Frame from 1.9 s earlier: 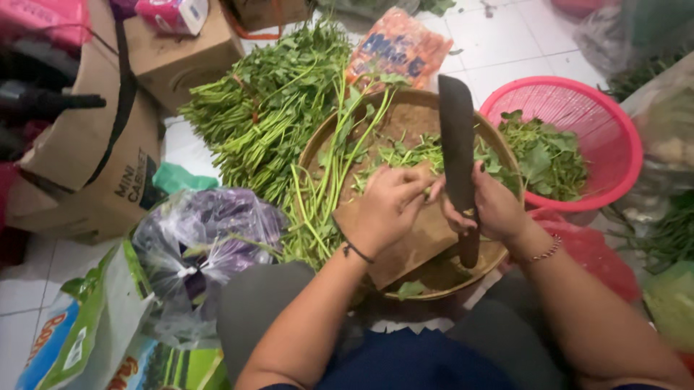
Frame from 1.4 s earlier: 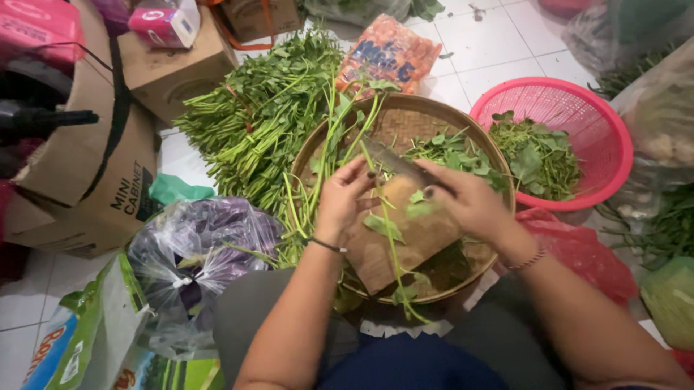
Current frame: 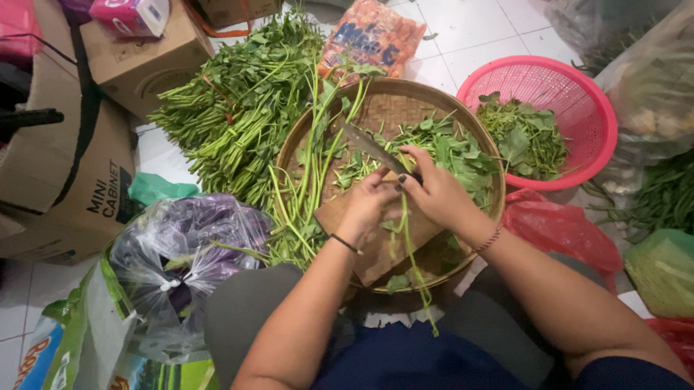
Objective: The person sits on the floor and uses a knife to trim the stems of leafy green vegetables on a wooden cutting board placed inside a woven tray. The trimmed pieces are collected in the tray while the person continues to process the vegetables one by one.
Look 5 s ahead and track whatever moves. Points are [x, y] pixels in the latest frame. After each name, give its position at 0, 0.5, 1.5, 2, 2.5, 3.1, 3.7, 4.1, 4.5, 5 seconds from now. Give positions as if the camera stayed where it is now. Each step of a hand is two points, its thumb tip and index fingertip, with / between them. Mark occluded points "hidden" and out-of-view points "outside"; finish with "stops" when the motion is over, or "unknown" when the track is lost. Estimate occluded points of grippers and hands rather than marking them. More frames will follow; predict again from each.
large kitchen knife: [380, 154] [370, 172] [371, 171] [377, 156] [379, 161] [375, 164] [378, 160] [372, 167] [373, 159] [382, 153]
leafy water spinach stem: [408, 238] [408, 242] [410, 238] [401, 244] [412, 232] [410, 237] [408, 231] [410, 233] [413, 235] [423, 231]
left hand: [395, 189]/[394, 166] [373, 181]/[375, 161] [375, 183]/[374, 161] [392, 201]/[396, 182] [381, 186]/[386, 171] [385, 183]/[384, 159] [383, 178]/[381, 157] [381, 181]/[379, 156] [393, 183]/[396, 165] [403, 194]/[396, 162]
right hand: [403, 180]/[403, 148] [398, 194]/[395, 153] [400, 194]/[394, 156] [404, 181]/[398, 149] [404, 186]/[399, 150] [400, 189]/[393, 154] [403, 186]/[395, 151] [398, 191]/[391, 155] [400, 186]/[393, 153] [406, 179]/[402, 146]

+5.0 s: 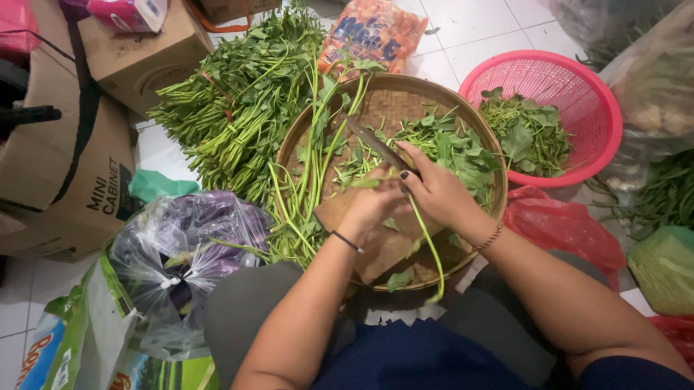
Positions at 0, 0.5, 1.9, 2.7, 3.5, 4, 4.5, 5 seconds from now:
large kitchen knife: [382, 151] [371, 164] [373, 159] [370, 165] [372, 167] [369, 165] [372, 157] [373, 165]
leafy water spinach stem: [423, 230] [408, 228] [398, 212] [399, 207] [392, 204] [395, 202] [400, 205] [392, 198]
left hand: [403, 192]/[396, 160] [378, 177]/[380, 166] [391, 184]/[393, 165] [385, 183]/[385, 156] [377, 179]/[376, 154] [379, 179]/[380, 155] [390, 182]/[393, 167] [376, 178]/[375, 152]
right hand: [406, 177]/[402, 144] [398, 187]/[392, 152] [402, 186]/[393, 149] [398, 189]/[391, 149] [400, 189]/[391, 153] [397, 189]/[390, 150] [400, 184]/[395, 145] [400, 190]/[393, 151]

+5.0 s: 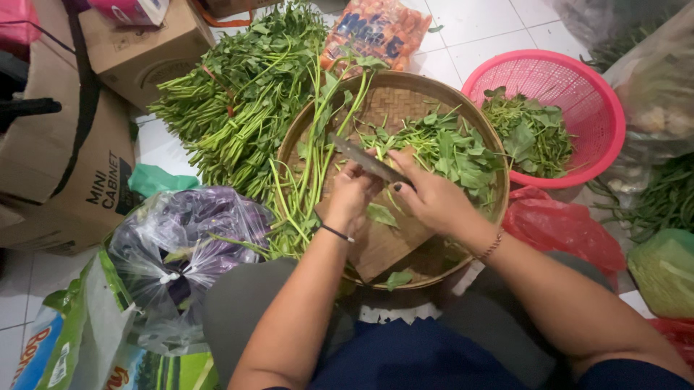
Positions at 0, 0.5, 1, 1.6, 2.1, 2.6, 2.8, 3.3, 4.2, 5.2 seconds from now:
large kitchen knife: [372, 164] [369, 162] [373, 150] [372, 162] [371, 161] [372, 162] [368, 167] [367, 163] [383, 152] [422, 186]
leafy water spinach stem: [391, 196] [390, 192] [401, 201] [388, 192] [388, 194] [385, 189] [381, 184] [384, 183] [396, 184] hidden
left hand: [375, 176]/[374, 150] [385, 179]/[383, 152] [395, 186]/[399, 174] [375, 180]/[376, 156] [385, 182]/[385, 158] [374, 179]/[375, 157] [369, 175]/[372, 151] [382, 178]/[387, 157] [390, 176]/[393, 158] [327, 166]/[334, 153]
right hand: [399, 188]/[392, 149] [397, 188]/[393, 146] [401, 178]/[398, 149] [399, 188]/[398, 140] [398, 186]/[393, 144] [400, 186]/[391, 148] [395, 191]/[387, 153] [396, 190]/[389, 150] [407, 177]/[403, 143] [432, 200]/[427, 195]

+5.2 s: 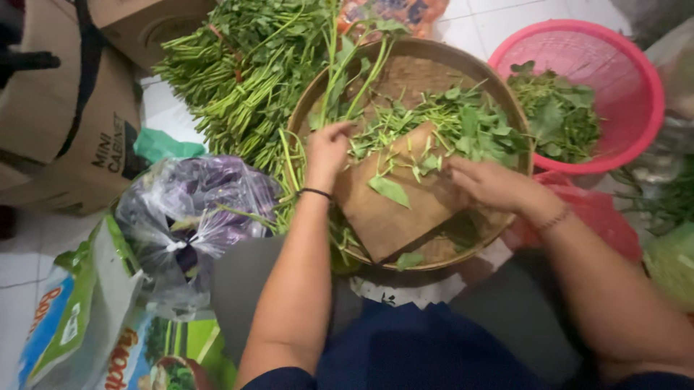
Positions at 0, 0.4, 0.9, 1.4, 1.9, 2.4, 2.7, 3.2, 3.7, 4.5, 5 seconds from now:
large kitchen knife: [442, 163] [420, 196] [411, 194] [435, 161] [443, 147] [454, 119] [480, 100] [514, 121] [495, 88] [453, 102] [438, 109]
long thick water spinach stem: [349, 114] [334, 139] [338, 133] [333, 112] [314, 98] [341, 80] [400, 160] [437, 149] [371, 145] [371, 172] [394, 176]
left hand: [342, 135]/[351, 122] [336, 144]/[331, 139] [348, 139]/[341, 128] [334, 120]/[334, 117] [305, 79]/[313, 66] [357, 108]/[361, 84] [376, 175]/[382, 167] [420, 150]/[412, 104] [385, 103]/[386, 96] [364, 133]/[366, 132] [402, 148]/[404, 147]
right hand: [452, 177]/[446, 172] [447, 198]/[448, 209] [443, 196]/[441, 203] [465, 175]/[465, 174] [469, 158]/[464, 152] [434, 171]/[431, 161] [471, 143]/[474, 129] [474, 152]/[469, 138] [490, 126]/[469, 115] [469, 112]/[447, 129] [459, 126]/[431, 143]

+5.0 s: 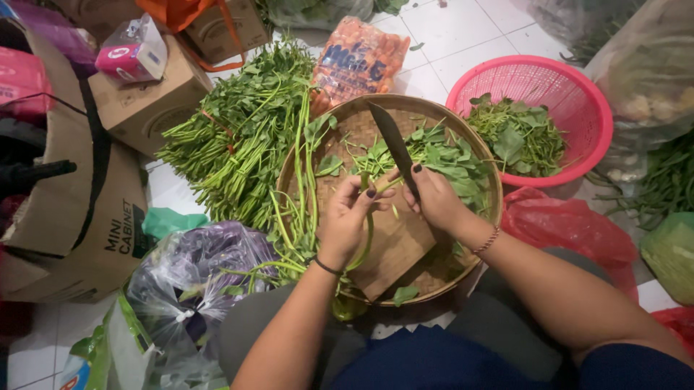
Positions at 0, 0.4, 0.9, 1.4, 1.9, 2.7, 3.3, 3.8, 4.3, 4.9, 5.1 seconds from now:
large kitchen knife: [398, 154] [412, 144] [405, 161] [406, 168] [446, 135] [414, 136] [395, 156] [395, 158] [394, 155] [388, 157] [398, 149]
long thick water spinach stem: [369, 217] [377, 213] [387, 194] [390, 215] [385, 183] [349, 201] [354, 195] [364, 196] [380, 194] [389, 189] [398, 193]
left hand: [371, 192]/[373, 190] [382, 194]/[382, 180] [397, 190]/[394, 176] [372, 173]/[369, 157] [388, 196]/[390, 181] [355, 177]/[354, 167] [356, 181]/[356, 173] [362, 185]/[366, 178] [374, 186]/[374, 173] [386, 192]/[382, 180] [392, 205]/[393, 192]
right hand: [418, 166]/[400, 183] [428, 156]/[412, 174] [421, 173]/[400, 191] [391, 197]/[381, 204] [416, 173]/[411, 173] [424, 174]/[426, 162] [413, 162]/[394, 182] [415, 167]/[398, 177] [415, 168]/[393, 172] [407, 174]/[391, 183] [418, 165]/[403, 173]

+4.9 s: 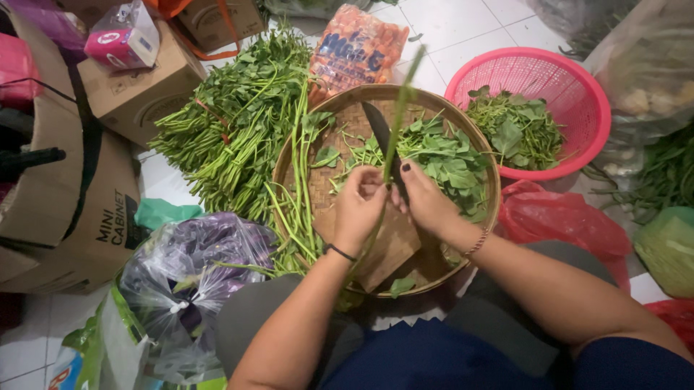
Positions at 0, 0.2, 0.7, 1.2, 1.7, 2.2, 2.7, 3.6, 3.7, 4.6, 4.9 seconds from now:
large kitchen knife: [387, 149] [397, 141] [366, 168] [357, 186] [367, 174] [345, 185] [282, 219] [392, 136] [384, 155] [351, 170] [352, 169]
long thick water spinach stem: [387, 182] [396, 186] [376, 184] [375, 182] [389, 229] [385, 201] [382, 208] [378, 220] [376, 225] [384, 232] [380, 234]
left hand: [384, 185]/[380, 172] [389, 198]/[391, 184] [371, 186]/[375, 172] [374, 194]/[378, 181] [395, 206]/[397, 183] [386, 190]/[395, 193] [372, 179]/[382, 173] [367, 175]/[367, 158] [361, 177]/[360, 161] [372, 185]/[371, 161] [366, 185]/[365, 162]
right hand: [406, 167]/[390, 175] [417, 158]/[402, 165] [398, 187]/[386, 159] [382, 203]/[374, 172] [390, 192]/[390, 170] [381, 194]/[371, 171] [322, 220]/[293, 205] [422, 163]/[407, 172] [416, 178]/[399, 170] [388, 198]/[378, 168] [389, 198]/[380, 169]

